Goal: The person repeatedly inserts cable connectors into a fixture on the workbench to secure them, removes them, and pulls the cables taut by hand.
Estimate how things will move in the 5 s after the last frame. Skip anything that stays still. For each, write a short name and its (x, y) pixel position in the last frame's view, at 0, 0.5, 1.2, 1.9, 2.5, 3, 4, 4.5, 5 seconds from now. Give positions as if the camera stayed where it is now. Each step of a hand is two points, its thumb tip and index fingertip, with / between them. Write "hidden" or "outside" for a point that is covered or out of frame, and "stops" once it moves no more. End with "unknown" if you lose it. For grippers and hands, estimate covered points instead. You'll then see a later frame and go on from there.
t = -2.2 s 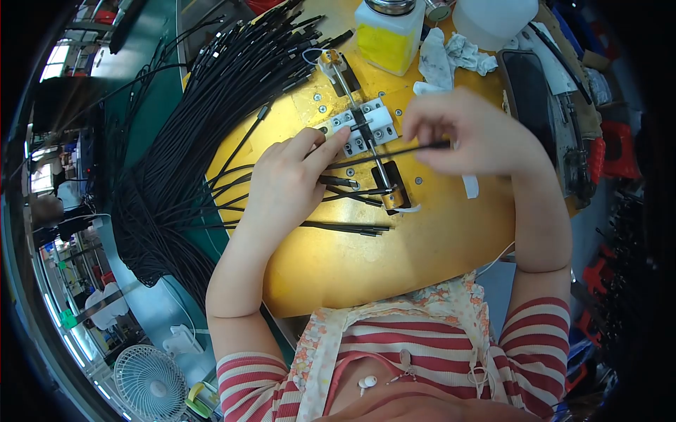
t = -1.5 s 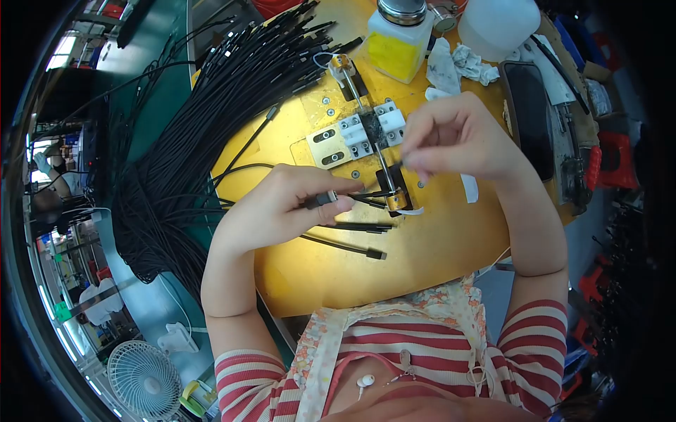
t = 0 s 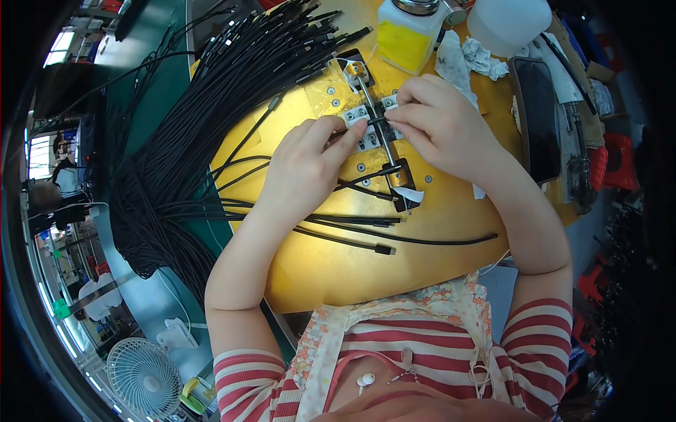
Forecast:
black USB cable: (423, 241) (423, 241) (402, 254) (422, 239) (452, 253) (486, 401) (421, 263) (414, 345) (385, 316)
small bunch of black cables: (338, 206) (336, 214) (273, 258) (292, 297) stops
left hand: (339, 151)/(365, 123) (338, 150)/(365, 122) (338, 277)/(340, 254) (316, 285)/(300, 290) (268, 170)/(259, 178) (424, 402)/(435, 408) (62, 273)/(58, 244) (289, 309)/(289, 301) (303, 257)/(317, 230)
right hand: (399, 125)/(396, 114) (414, 140)/(417, 134) (449, 250)/(448, 245) unknown

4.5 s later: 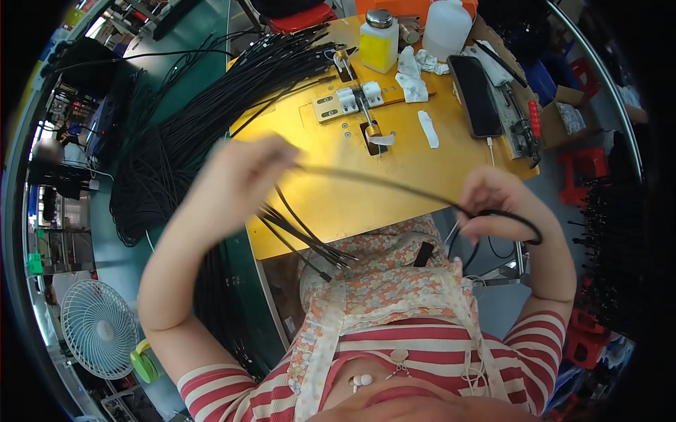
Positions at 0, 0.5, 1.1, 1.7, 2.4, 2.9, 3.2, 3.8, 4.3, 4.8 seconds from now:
black USB cable: (391, 185) (364, 190) (382, 178) (360, 132) (330, 208) (375, 87) (271, 72) (324, 98) (341, 95) (338, 99)
left hand: (286, 160)/(285, 164) (297, 168)/(312, 134) (328, 213)/(327, 206) (207, 152)/(201, 153) (342, 207)/(364, 145) (264, 136)/(261, 136) (110, 95)/(106, 90) (329, 126)/(327, 116) (336, 120)/(337, 106) (339, 124)/(338, 109)
right hand: (465, 233)/(464, 206) (411, 233)/(405, 232) (412, 172)/(396, 160) (529, 167)/(523, 148) (341, 245)/(327, 231) (621, 112)/(617, 93) (485, 67)/(472, 37) (348, 92)/(342, 80) (363, 103)/(359, 96) (355, 111)/(352, 101)

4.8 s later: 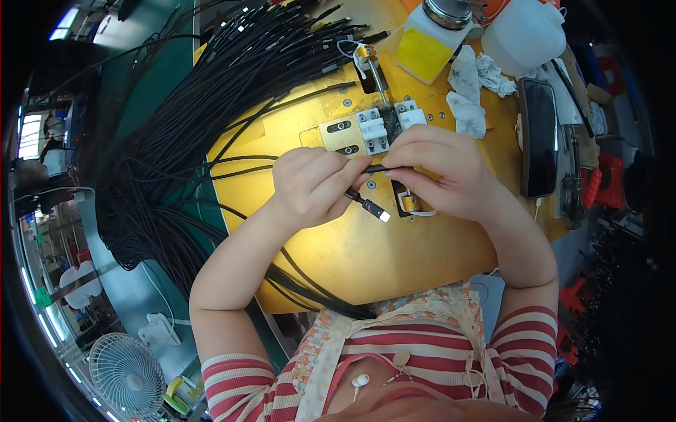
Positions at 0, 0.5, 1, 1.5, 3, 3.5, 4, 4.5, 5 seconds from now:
black USB cable: (372, 169) (357, 132) (355, 134) (366, 146) (353, 133) (351, 134) (347, 128) hidden hidden
small bunch of black cables: hidden hidden hidden hidden hidden hidden hidden (255, 68) (228, 66)
left hand: (364, 176)/(365, 159) (351, 156)/(372, 128) (345, 157)/(373, 127) (354, 153)/(368, 124) (340, 152)/(375, 127) (346, 153)/(375, 129) (342, 145)/(341, 131) (254, 127)/(249, 109) (197, 105)/(192, 79)
right hand: (393, 174)/(391, 163) (409, 127)/(409, 120) (414, 136)/(414, 127) (407, 157)/(409, 147) (408, 126)/(412, 120) (416, 138)/(414, 127) (416, 136)/(416, 127) stops

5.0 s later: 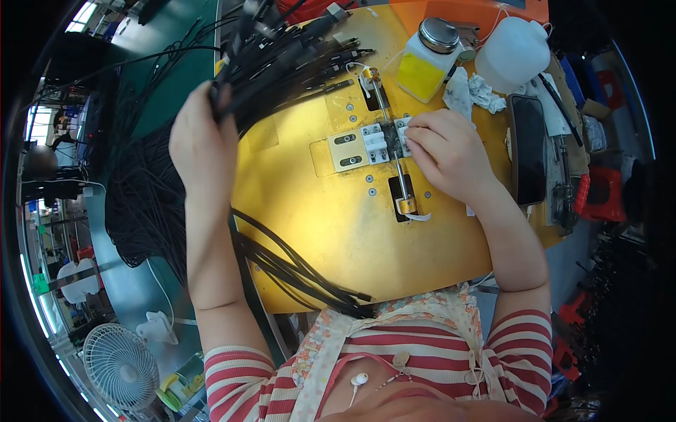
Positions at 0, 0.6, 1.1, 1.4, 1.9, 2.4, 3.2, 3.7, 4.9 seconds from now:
small bunch of black cables: (254, 79) (353, 188) (362, 217) (320, 220) (334, 232) (355, 204) (354, 198) (355, 197) (369, 210)
black USB cable: hidden hidden (348, 168) (341, 168) (346, 167) (385, 141) (382, 140) (383, 140) (347, 247)
left hand: (224, 110)/(221, 87) (357, 180)/(346, 154) (361, 194)/(361, 182) (350, 191)/(321, 190) (363, 211)/(329, 202) (369, 174)/(368, 157) (343, 174)/(368, 153) (345, 174)/(368, 153) (344, 200)/(371, 172)
right hand: (412, 143)/(416, 139) (435, 187)/(420, 141) (398, 224)/(381, 179) (386, 170)/(380, 158) (379, 166)/(377, 161) (411, 140)/(408, 136) (409, 147)/(406, 140) (408, 146)/(409, 143) (392, 204)/(382, 191)

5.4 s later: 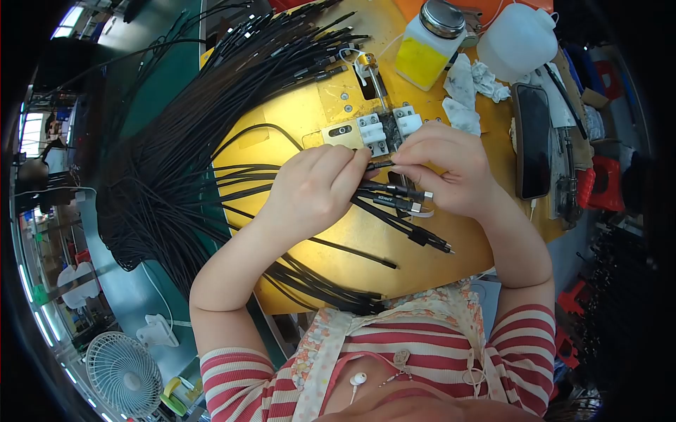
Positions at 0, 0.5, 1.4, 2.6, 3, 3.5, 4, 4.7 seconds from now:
small bunch of black cables: (368, 198) (364, 204) (360, 186) (353, 184) (361, 181) (360, 180) (359, 179) (350, 175)
black USB cable: hidden hidden hidden (389, 134) (389, 129) (389, 129) (378, 147) (340, 237)
left hand: (361, 178)/(365, 155) (367, 175)/(381, 147) (346, 161)/(373, 132) (338, 170)/(376, 133) (336, 160)/(375, 130) (339, 162)/(373, 131) (343, 159)/(369, 133) (322, 166)/(369, 126)
right hand: (399, 172)/(400, 165) (408, 166)/(410, 161) (411, 136)/(410, 131) (408, 134)/(408, 129) (409, 136)/(409, 130) (413, 151)/(411, 140) (405, 150)/(402, 142) (405, 132)/(402, 125)

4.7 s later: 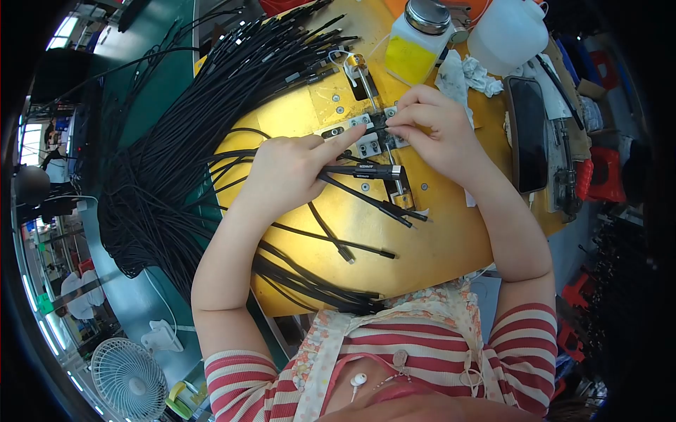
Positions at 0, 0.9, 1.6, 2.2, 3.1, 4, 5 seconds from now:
small bunch of black cables: (343, 176) (347, 180) (333, 181) (315, 289) (344, 192) (349, 180) (343, 196)
black USB cable: hidden hidden hidden (322, 218) (370, 158) (375, 129) (374, 155)
left hand: (316, 168)/(360, 126) (328, 157)/(364, 127) (322, 159)/(350, 132) (312, 244)/(322, 235) (343, 162)/(356, 139) (329, 158)/(363, 133) (323, 169)/(356, 140)
right hand: (397, 130)/(393, 124) (406, 139)/(401, 130) (409, 137)/(408, 128) (357, 256)/(351, 247) (404, 163)/(393, 151) (402, 135)/(401, 130) (406, 156)/(406, 148)

